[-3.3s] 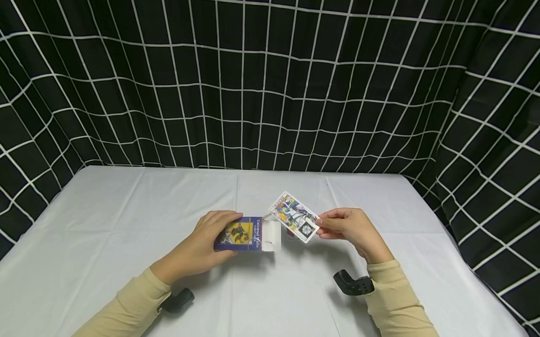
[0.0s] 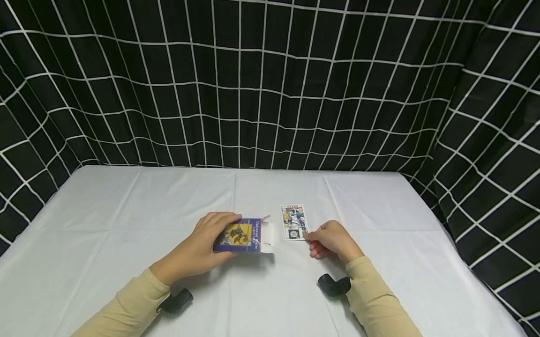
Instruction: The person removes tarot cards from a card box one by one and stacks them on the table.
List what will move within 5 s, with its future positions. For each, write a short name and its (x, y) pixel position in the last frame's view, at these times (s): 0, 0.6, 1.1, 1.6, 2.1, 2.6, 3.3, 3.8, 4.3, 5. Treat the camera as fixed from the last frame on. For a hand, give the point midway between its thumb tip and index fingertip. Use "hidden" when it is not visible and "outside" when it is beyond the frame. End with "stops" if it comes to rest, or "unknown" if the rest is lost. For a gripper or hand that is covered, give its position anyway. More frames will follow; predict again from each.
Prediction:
right hand: (315, 233) (315, 233) (317, 224) (307, 215) (294, 220) (288, 224) (281, 228) (280, 229) (282, 227) (287, 223)

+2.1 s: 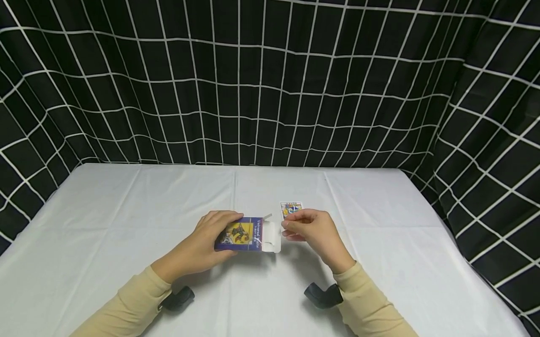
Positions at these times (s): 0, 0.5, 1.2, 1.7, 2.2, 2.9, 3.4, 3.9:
right hand: (295, 217) (288, 221) (281, 225) (280, 227) (282, 224) (288, 221) (291, 220) (299, 215)

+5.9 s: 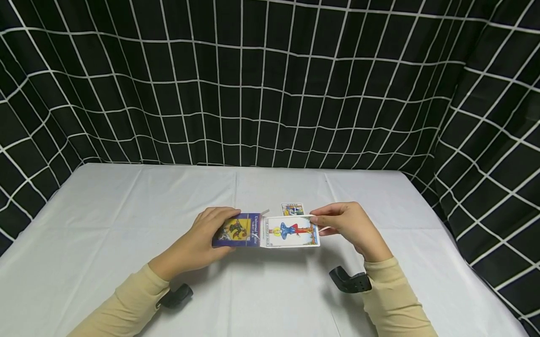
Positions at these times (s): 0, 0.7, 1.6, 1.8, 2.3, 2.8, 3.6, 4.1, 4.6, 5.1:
tarot card with red and blue hanged man: (292, 231) (300, 224) (304, 218) (302, 218) (301, 211) (300, 212) (297, 216) stops
right hand: (318, 212) (328, 211) (331, 211) (330, 211) (324, 217) (320, 222) (316, 226) (316, 230) stops

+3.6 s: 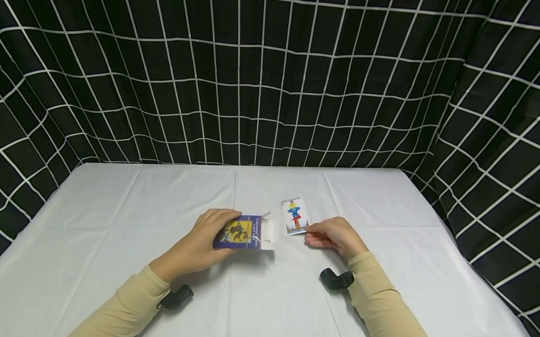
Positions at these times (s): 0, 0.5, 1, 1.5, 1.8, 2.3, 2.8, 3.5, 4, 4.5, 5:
right hand: (315, 224) (315, 228) (316, 230) (316, 229) (314, 221) (305, 217) (298, 218) (288, 222) (285, 224) (281, 226) (281, 228)

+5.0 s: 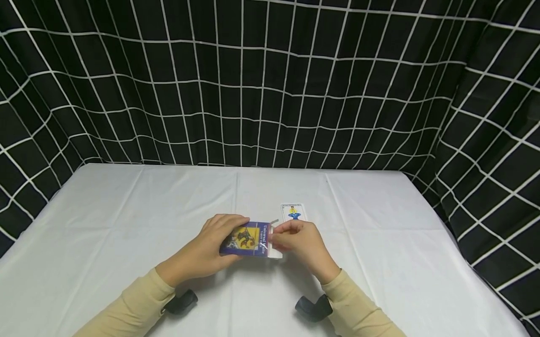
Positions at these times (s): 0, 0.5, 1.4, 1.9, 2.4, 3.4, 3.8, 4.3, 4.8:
tarot card with red-winged angel: (271, 239) (273, 239) (276, 237) (277, 237) (281, 236) (287, 237) (290, 237) (296, 231) (299, 223)
right hand: (283, 229) (288, 223) (298, 220) (302, 220) (307, 219) (315, 223) (319, 223) (326, 219) (330, 216)

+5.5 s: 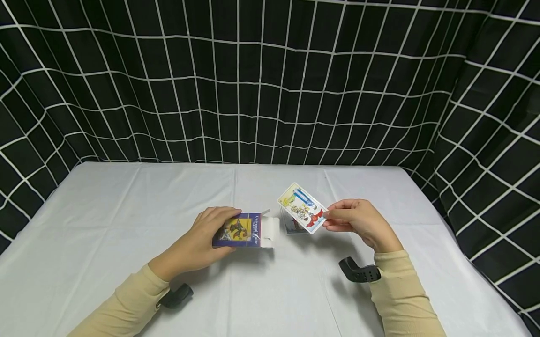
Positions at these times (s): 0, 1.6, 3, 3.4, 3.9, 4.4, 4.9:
tarot card with red-winged angel: (303, 208) (299, 207) (295, 216) stops
right hand: (331, 212) (320, 216) (316, 227) (317, 229) (317, 229) (316, 219) (304, 213)

